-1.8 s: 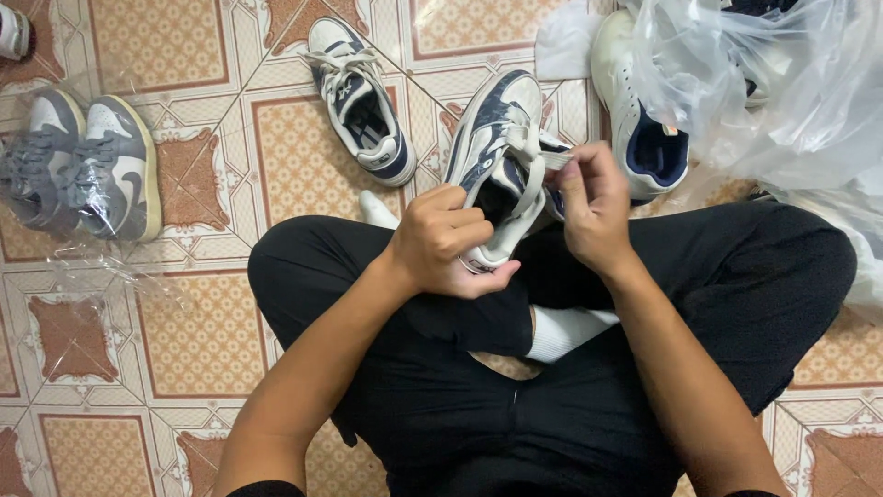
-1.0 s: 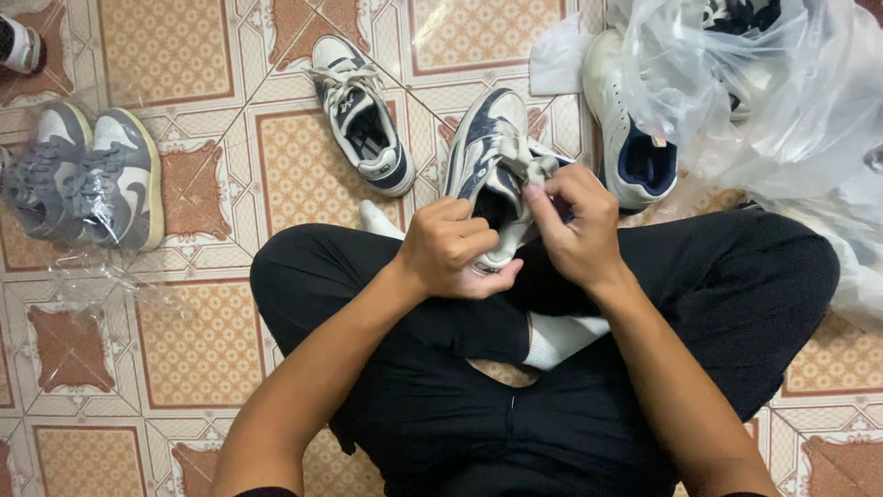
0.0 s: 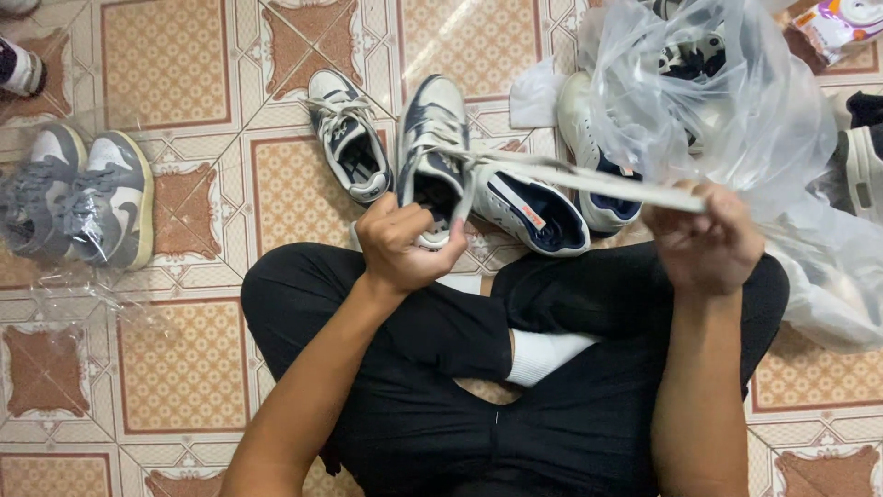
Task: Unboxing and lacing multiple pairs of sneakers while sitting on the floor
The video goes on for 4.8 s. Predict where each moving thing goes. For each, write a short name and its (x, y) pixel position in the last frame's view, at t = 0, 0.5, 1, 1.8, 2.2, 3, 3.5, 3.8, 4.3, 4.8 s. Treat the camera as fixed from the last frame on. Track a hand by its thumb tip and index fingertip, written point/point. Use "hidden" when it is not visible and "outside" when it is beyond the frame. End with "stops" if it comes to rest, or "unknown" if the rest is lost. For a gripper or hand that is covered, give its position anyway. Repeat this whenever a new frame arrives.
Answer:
navy and white sneaker: (433, 156) (427, 153) (488, 177) (516, 198) (494, 187) (471, 218) (450, 201) (440, 208) (429, 212) (440, 240)
white shoelace: (559, 173) (476, 227) (519, 193) (565, 256) (518, 293) (498, 276) (489, 264) (480, 264) (454, 230) (441, 215)
left hand: (458, 218)/(419, 248) (463, 213)/(430, 239) (509, 266)/(469, 283) (526, 285)/(492, 298) (521, 264)/(484, 280) (514, 310)/(490, 323) (509, 258)/(480, 276) (478, 283)/(458, 260) (451, 259)/(430, 246) (423, 239)/(414, 244)
right hand: (718, 194)/(712, 227) (593, 391)/(544, 399) (531, 232)/(532, 188) (587, 309)/(563, 226) outside (529, 245)/(517, 231) (497, 217)/(491, 203) (477, 230)/(475, 209) (489, 229)/(483, 210) (519, 218)/(515, 198)

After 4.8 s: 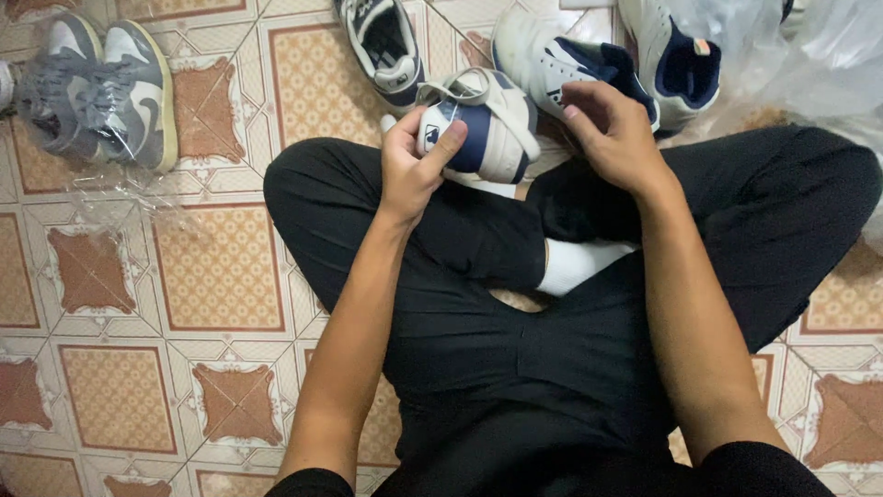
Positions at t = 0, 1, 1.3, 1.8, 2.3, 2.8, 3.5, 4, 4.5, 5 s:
navy and white sneaker: (480, 127) (492, 125) (478, 98) (464, 95) (467, 97) (465, 89) stops
white shoelace: (483, 97) (506, 123) (491, 102) (487, 113) (483, 86) (485, 91) (486, 63) (501, 45) (512, 50) (523, 48)
left hand: (462, 123)/(451, 133) (544, 191)/(535, 156) (529, 175)/(528, 138) (495, 185)/(502, 154) (482, 93)/(480, 79) (476, 85)/(478, 84) (496, 91)/(481, 75) (507, 101)/(486, 74) stops
right hand: (569, 112)/(564, 89) (547, 178)/(558, 139) (535, 173)/(547, 128) (519, 174)/(516, 152) (498, 81)/(491, 69) (486, 99)/(493, 92) (487, 73)/(489, 48) outside/(513, 3) outside/(530, 2) outside

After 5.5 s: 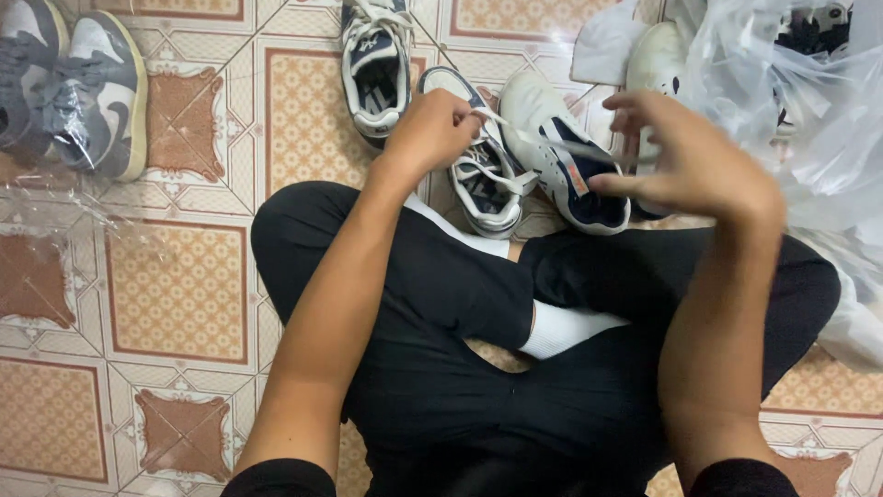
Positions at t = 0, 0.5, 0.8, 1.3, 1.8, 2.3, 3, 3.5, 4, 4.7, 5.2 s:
white shoelace: (517, 135) (512, 157) (470, 141) (473, 134) (474, 129) (476, 126) (464, 134) (463, 134) (466, 124) (467, 110) (453, 116)
left hand: (481, 120)/(453, 141) (508, 122)/(513, 100) (459, 152)/(433, 168) (448, 146)/(447, 154) (442, 134)/(449, 132) (464, 101)/(465, 108) (447, 162)/(430, 156) (418, 142)/(438, 146) (436, 90)/(449, 120) (434, 93)/(428, 110) (437, 56)/(418, 101)
right hand: (592, 185)/(604, 112) (487, 200)/(494, 177) (481, 199)/(487, 170) (467, 204)/(477, 180) (470, 202)/(480, 193) (469, 207)/(478, 200) (467, 207)/(477, 197) (467, 203)/(479, 196) (468, 201)/(478, 195) (474, 198)/(481, 192) (477, 195)/(485, 188)

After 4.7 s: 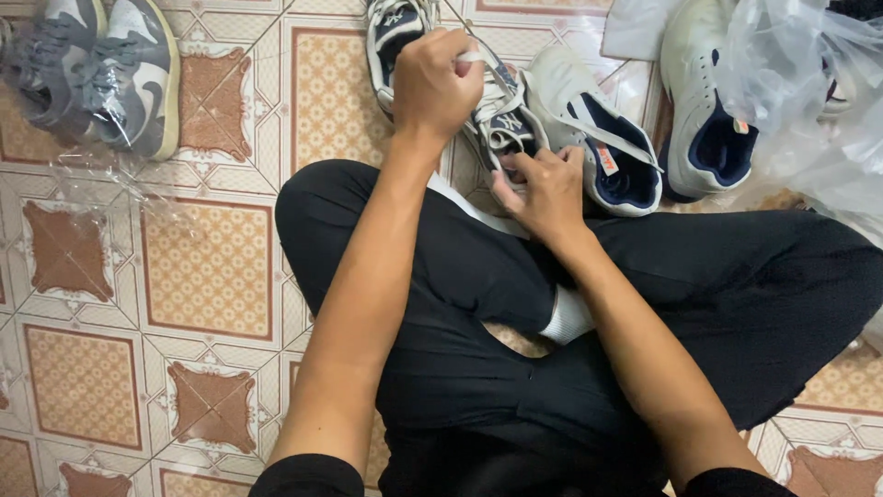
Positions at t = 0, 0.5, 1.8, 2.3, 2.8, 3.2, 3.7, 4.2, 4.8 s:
navy and white sneaker: (502, 124) (500, 113) (501, 108) (503, 104) (489, 112) stops
white shoelace: (490, 76) (472, 83) (461, 66) (456, 59) (537, 168) (539, 191) (531, 180) (517, 158) (528, 137)
left hand: (456, 59)/(449, 76) (459, 18)/(440, 66) outside/(383, 42) outside/(377, 51) (590, 287)/(570, 287) (514, 194)/(504, 205) (481, 134)/(486, 114) (498, 169)/(490, 169) (548, 400)/(582, 387)
right hand: (495, 171)/(503, 165) (498, 168)/(506, 161) (505, 163)/(510, 160) (510, 160)/(516, 155) (508, 158)/(516, 145) (543, 149)/(525, 107) (524, 139)/(507, 118) (523, 148)/(520, 127) (664, 154)/(698, 158)

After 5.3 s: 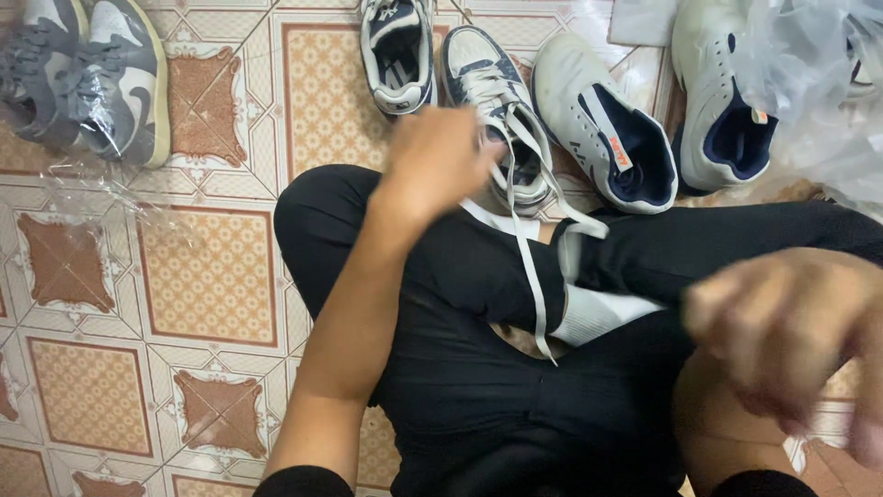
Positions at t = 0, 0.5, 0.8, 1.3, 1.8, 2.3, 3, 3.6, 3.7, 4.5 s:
white shoelace: (524, 173) (511, 163) (517, 171) (508, 154) (512, 164) (505, 144) (506, 152) (504, 106) (504, 111) (521, 83)
left hand: (516, 176)/(501, 174) (477, 132)/(458, 122) (475, 132)/(468, 132) (477, 134)/(471, 131) (484, 136)/(473, 126) (481, 129)/(473, 128) (483, 129)/(469, 118) (480, 134)/(468, 137) (481, 132)/(472, 138) (499, 124)/(478, 123)
right hand: (841, 463)/(822, 450) (498, 114)/(481, 105) (493, 110)/(487, 111) (502, 79)/(492, 81) (500, 111)/(510, 114) (527, 54)/(516, 39) (483, 94)/(510, 102) outside/(531, 22) (496, 11)/(507, 50) outside/(513, 22)

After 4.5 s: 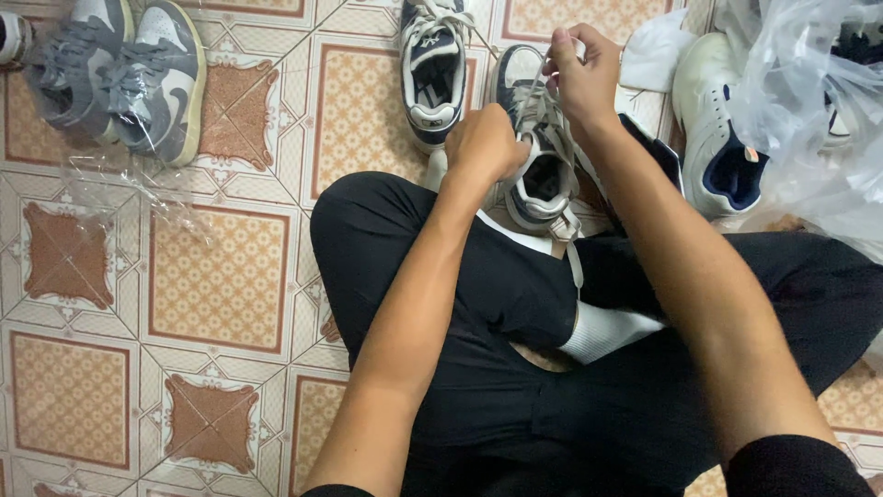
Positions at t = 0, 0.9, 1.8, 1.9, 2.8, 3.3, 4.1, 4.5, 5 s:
white shoelace: (544, 110) hidden (554, 160) (552, 160) (538, 121) (501, 60) (541, 118) (544, 117) (538, 98)
left hand: (523, 144)/(502, 143) (518, 150)/(506, 155) (511, 154)/(510, 149) (513, 151)/(512, 147) (518, 158)/(517, 162) (524, 143)/(514, 151) (551, 149)/(534, 152) (558, 152)/(531, 154) (580, 158)/(532, 146)

